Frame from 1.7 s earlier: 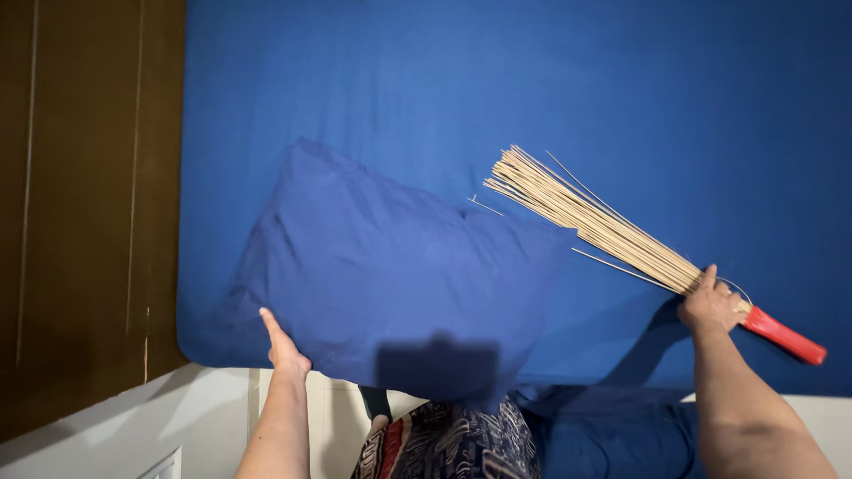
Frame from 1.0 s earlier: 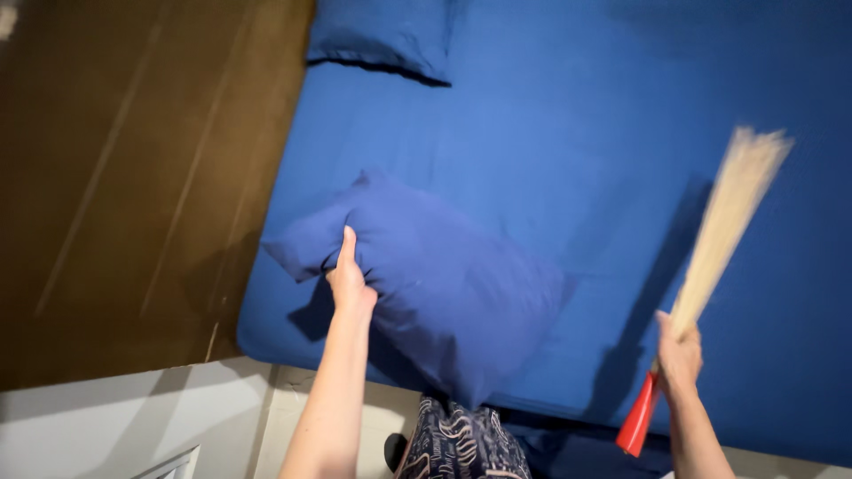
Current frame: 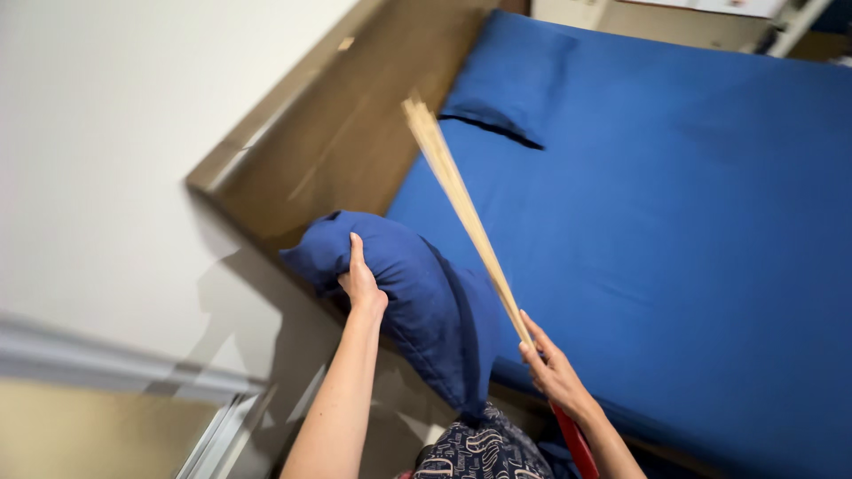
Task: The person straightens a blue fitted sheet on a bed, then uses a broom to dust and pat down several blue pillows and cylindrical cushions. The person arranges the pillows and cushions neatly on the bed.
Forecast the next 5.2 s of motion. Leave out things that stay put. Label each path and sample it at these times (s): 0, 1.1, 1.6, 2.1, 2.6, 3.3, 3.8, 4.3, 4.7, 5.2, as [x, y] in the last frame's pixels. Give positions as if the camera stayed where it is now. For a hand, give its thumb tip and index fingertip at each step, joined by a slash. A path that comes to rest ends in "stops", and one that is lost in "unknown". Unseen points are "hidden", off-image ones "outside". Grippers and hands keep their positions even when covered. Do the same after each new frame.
dark blue pillow: [406, 299] [210, 459] [200, 446] [197, 449] [216, 446] [261, 458] outside outside [203, 474] [253, 439]
stick broom with red handle: [501, 286] outside [238, 314] [265, 367] [360, 394] [213, 402] [361, 424] outside [306, 368] [422, 373]
left hand: [353, 234]/[352, 242] [114, 467]/[155, 445] outside/[134, 441] [88, 471]/[122, 434] [182, 438]/[145, 428] [164, 411]/[159, 405] [88, 465]/[95, 452] [101, 476]/[107, 461] [67, 463]/[74, 447] [135, 414]/[137, 401]
right hand: [521, 346]/[523, 313] [403, 418]/[391, 389] [393, 348]/[389, 337] [409, 364]/[406, 334] [424, 355]/[426, 337] [386, 326]/[376, 296] [424, 383]/[419, 361] [418, 437]/[402, 419] [422, 381]/[417, 355] [508, 379]/[501, 340]

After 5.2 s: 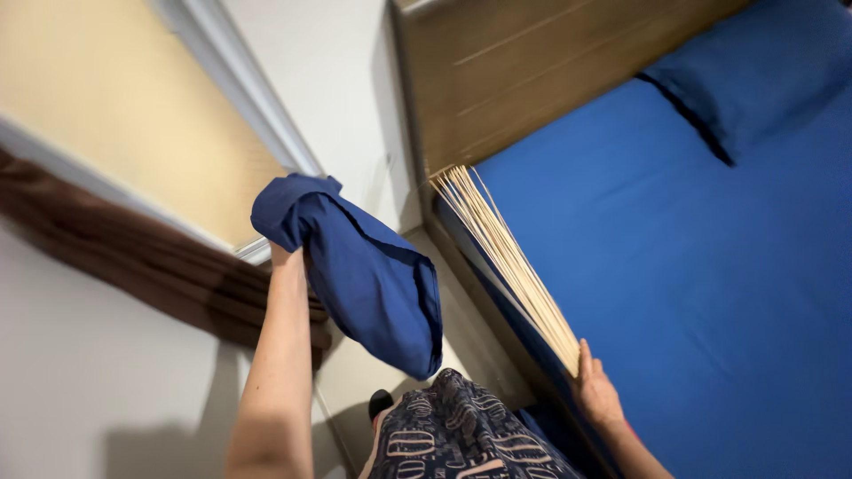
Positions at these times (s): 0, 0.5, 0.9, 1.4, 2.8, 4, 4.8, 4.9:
dark blue pillow: [359, 273] [448, 246] [508, 244] [566, 218] [583, 193] [626, 201] [780, 132] [801, 116]
stick broom with red handle: [546, 313] [594, 307] [619, 336] stops
left hand: [296, 198]/[300, 189] [396, 207]/[397, 199] [467, 200]/[467, 168] [526, 117]/[521, 135] [528, 182]/[501, 167] [614, 121]/[609, 132] [736, 74]/outside [742, 73]/[816, 10]
right hand: [568, 370]/[584, 336] [577, 351]/[617, 315] [596, 292]/[600, 276] [702, 253]/[686, 275] [573, 239]/[587, 272] [700, 216]/[753, 233] outside outside

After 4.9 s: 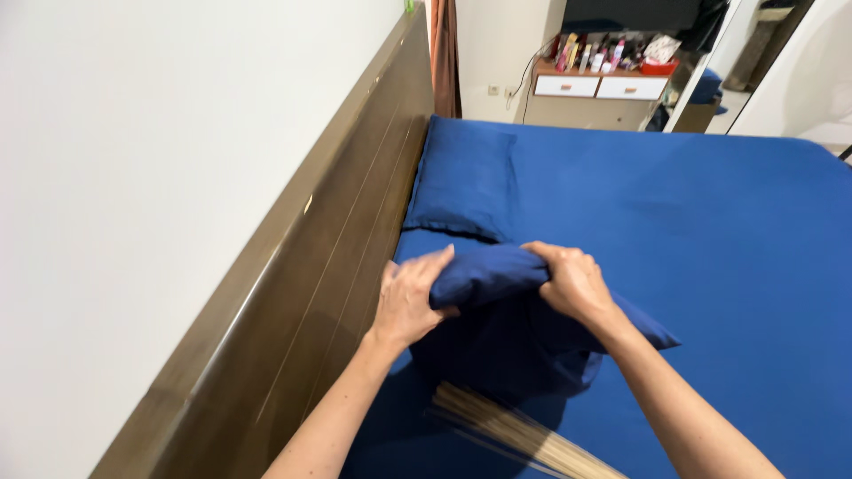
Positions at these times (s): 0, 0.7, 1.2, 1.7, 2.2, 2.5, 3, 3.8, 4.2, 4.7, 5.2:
dark blue pillow: [513, 317] [480, 314] [477, 158] [461, 127] [466, 190] stops
stick broom with red handle: [552, 450] [552, 450] [552, 450] [552, 450] [552, 450] [552, 450] outside outside [700, 459] stops
left hand: [446, 311]/[446, 249] [414, 305]/[414, 279] [419, 41]/[410, 18] [420, 155]/[422, 122] [440, 342]/[430, 314] [452, 412]/[444, 380] [435, 440]/[437, 440] outside outside outside outside
right hand: [553, 276]/[523, 244] [551, 322]/[534, 283] [559, 77]/[563, 61] [496, 175]/[502, 127] [511, 380]/[514, 360] [586, 442]/[582, 434] outside outside outside outside outside

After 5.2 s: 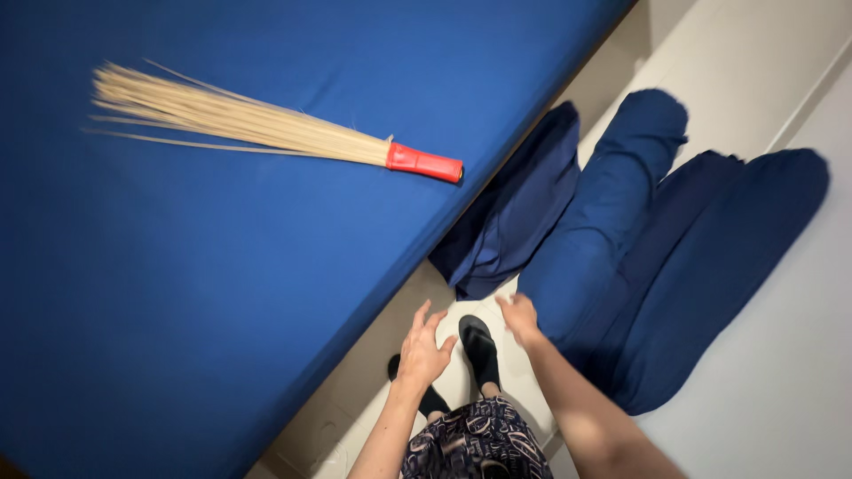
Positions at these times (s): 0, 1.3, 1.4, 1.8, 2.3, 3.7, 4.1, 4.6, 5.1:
dark blue pillow with white specks: [516, 206] [527, 233] [520, 261] [528, 294] [463, 293] [220, 235] [228, 240] [224, 232] [223, 230]
left hand: [454, 338]/[444, 312] [475, 241]/[466, 225] [475, 239]/[463, 223] [491, 241]/[439, 218] [422, 307]/[403, 282] outside outside outside outside
right hand: [495, 296]/[511, 294] [532, 229]/[537, 225] [542, 246]/[540, 238] [555, 349]/[557, 333] [422, 439]/[441, 416] outside/[23, 256] outside/[117, 240] [45, 189]/[66, 173] [81, 389]/outside

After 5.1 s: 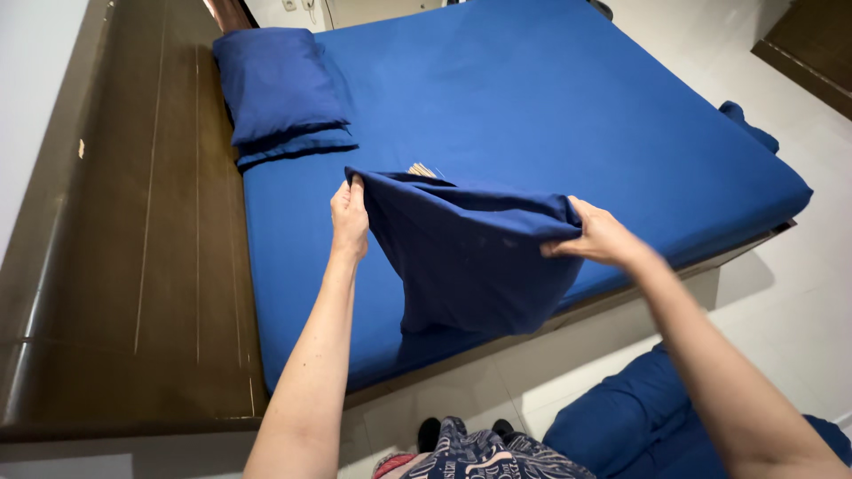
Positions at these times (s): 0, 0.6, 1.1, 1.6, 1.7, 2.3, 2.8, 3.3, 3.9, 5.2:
stick broom with red handle: [422, 170] [422, 170] [422, 170] [443, 190] [445, 196] [458, 151] [423, 228] [462, 231] [615, 248] [485, 185]
dark blue pillow with white specks: [477, 253] [455, 226] [396, 264] [394, 254] [393, 259] [384, 255] [385, 285] [395, 268] [336, 181] [323, 311]
left hand: [356, 174]/[370, 191] [315, 212]/[301, 205] [344, 326]/[314, 334] [334, 326]/[311, 355] [329, 325]/[316, 356] [314, 306]/[313, 328] [338, 335]/[340, 351] [366, 291]/[358, 293] [396, 174]/[386, 169] [386, 416]/[358, 438]
right hand: [547, 248]/[559, 200] [529, 156]/[524, 161] [492, 265]/[519, 245] [523, 289]/[527, 258] [526, 289]/[530, 266] [545, 253]/[569, 248] [526, 307]/[545, 318] [533, 350]/[542, 352] [613, 332]/[610, 368] [484, 235]/[483, 252]

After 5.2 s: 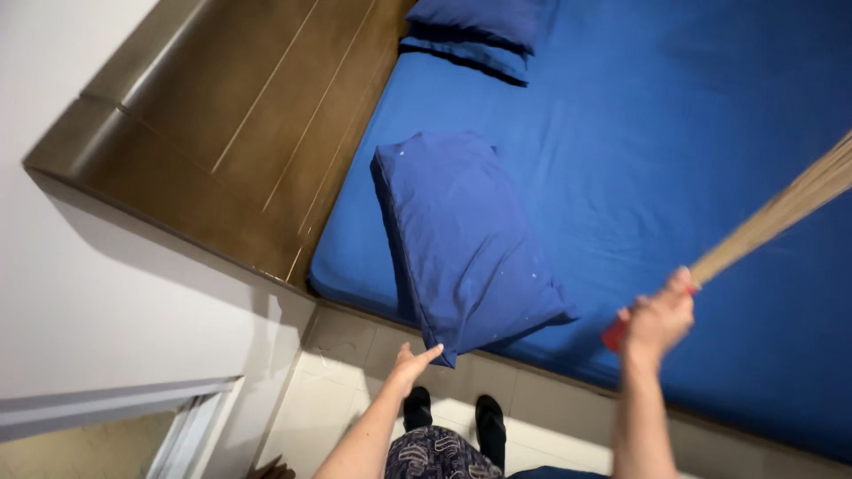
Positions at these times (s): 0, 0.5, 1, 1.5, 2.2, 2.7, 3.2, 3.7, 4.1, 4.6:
stick broom with red handle: [745, 239] [490, 185] [457, 368] [633, 223] [642, 221] stops
dark blue pillow with white specks: [463, 242] [463, 242] [463, 242] [457, 212] [486, 202] [476, 198] [457, 200] [456, 187] [436, 144] [425, 148]
left hand: [441, 349]/[404, 344] [450, 335]/[427, 343] [382, 376]/[403, 383] [435, 290]/[426, 314] [406, 211]/[416, 223] [357, 107]/[384, 131] [392, 140]/[367, 141] [417, 187]/[397, 202] [390, 127]/[359, 138] [427, 164]/[392, 138]
right hand: [676, 279]/[655, 292] [536, 276]/[541, 291] [568, 406]/[576, 383] [597, 276]/[621, 296] [547, 218]/[569, 180] [546, 106]/[550, 106] [517, 172]/[550, 163] [515, 204]/[517, 229] [487, 162]/[488, 175] [454, 239]/[478, 253]

